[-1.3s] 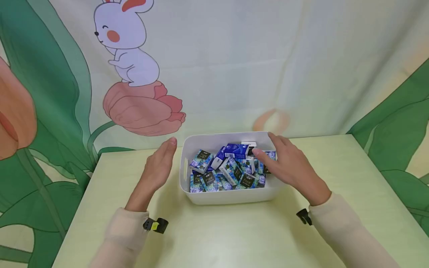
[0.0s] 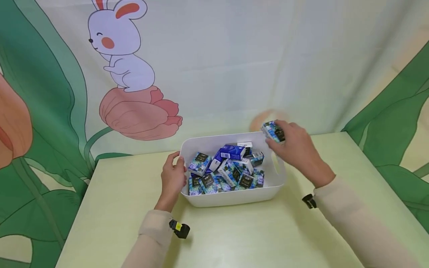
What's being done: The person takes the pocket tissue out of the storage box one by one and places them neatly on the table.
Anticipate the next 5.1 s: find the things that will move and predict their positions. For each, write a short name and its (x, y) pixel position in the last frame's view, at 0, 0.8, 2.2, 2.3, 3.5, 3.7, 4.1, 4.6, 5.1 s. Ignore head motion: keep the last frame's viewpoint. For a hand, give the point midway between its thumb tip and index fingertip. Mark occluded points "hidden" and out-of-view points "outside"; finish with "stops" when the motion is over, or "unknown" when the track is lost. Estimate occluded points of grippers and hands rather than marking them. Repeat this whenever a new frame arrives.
blue floral tissue pack: (273, 132) (287, 155) (289, 157) stops
blue floral tissue pack: (244, 167) (244, 167) (242, 166) (239, 166) (307, 153) (304, 154) (303, 155) stops
right hand: (261, 133) (273, 152) (236, 162) (237, 164) (294, 154) (291, 153) (273, 142) (239, 167) (242, 179)

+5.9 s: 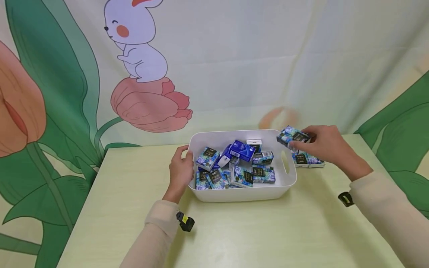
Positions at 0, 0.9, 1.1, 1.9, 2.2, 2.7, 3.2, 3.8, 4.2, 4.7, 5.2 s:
blue floral tissue pack: (293, 138) (326, 155) stops
blue floral tissue pack: (263, 175) (263, 175) (263, 175) (263, 175) (263, 175) (262, 174) (274, 154) (329, 140) (343, 152) (338, 153) (339, 153)
right hand: (282, 140) (313, 154) (309, 145) (252, 156) (247, 165) (251, 171) (263, 153) (313, 139) (328, 149) (323, 150) (298, 133)

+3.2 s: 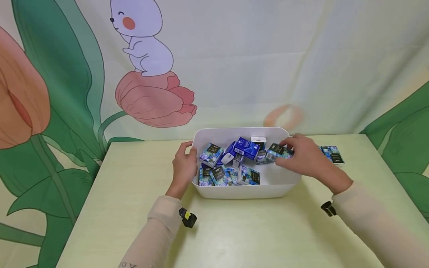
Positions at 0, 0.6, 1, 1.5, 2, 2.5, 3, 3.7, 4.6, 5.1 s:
blue floral tissue pack: (280, 153) (335, 139) (348, 152) (343, 153) (345, 154) stops
blue floral tissue pack: (249, 176) (249, 176) (249, 176) (249, 176) (249, 176) (249, 176) (249, 175) (256, 165) (317, 160) (309, 175)
right hand: (267, 151) (318, 138) (333, 149) (328, 150) (303, 132) (260, 146) (240, 171) (245, 161) (301, 156) (290, 169)

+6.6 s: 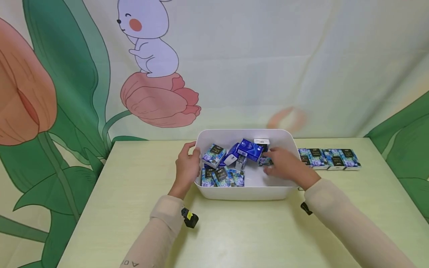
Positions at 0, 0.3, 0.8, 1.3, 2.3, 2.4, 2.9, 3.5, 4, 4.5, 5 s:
blue floral tissue pack: (267, 160) (265, 160) (267, 166) (264, 169) (292, 156) (307, 152) (335, 180) (327, 180) stops
dark blue tissue pack: (250, 150) (250, 150) (250, 150) (250, 150) (250, 150) (250, 150) (250, 150) (250, 150) (250, 150) (256, 157) (257, 157)
right hand: (254, 159) (255, 159) (258, 161) (257, 174) (283, 156) (294, 153) (319, 175) (307, 160) (264, 145) (247, 152) (250, 154)

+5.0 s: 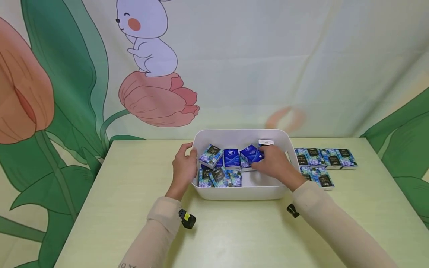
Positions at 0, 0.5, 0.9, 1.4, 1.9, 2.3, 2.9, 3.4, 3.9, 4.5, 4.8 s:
dark blue tissue pack: (253, 155) (281, 152) (319, 160) (342, 179) stops
blue floral tissue pack: (266, 144) (266, 144) (266, 144) (266, 144) (266, 144) (266, 144) (266, 144) (263, 151) (266, 159) (286, 141) (333, 138)
right hand: (246, 154) (272, 153) (306, 160) (327, 176) (322, 168) (293, 142) (257, 142) (251, 141) (255, 155) (277, 147) (315, 143)

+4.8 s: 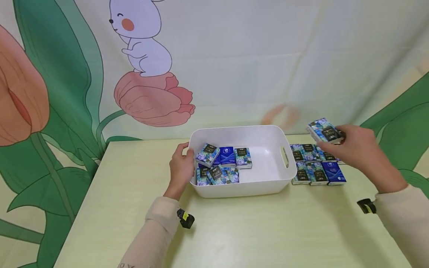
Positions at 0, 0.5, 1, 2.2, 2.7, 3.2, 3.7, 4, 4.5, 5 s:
blue floral tissue pack: (325, 132) (358, 167) (350, 172) stops
blue floral tissue pack: (217, 175) (217, 175) (217, 175) (217, 175) (218, 175) (215, 175) (254, 158) (295, 163) (310, 196) (307, 195)
right hand: (309, 138) (342, 167) (334, 168) (231, 154) (215, 172) (211, 175) (244, 155) (279, 157) (295, 185) (291, 175)

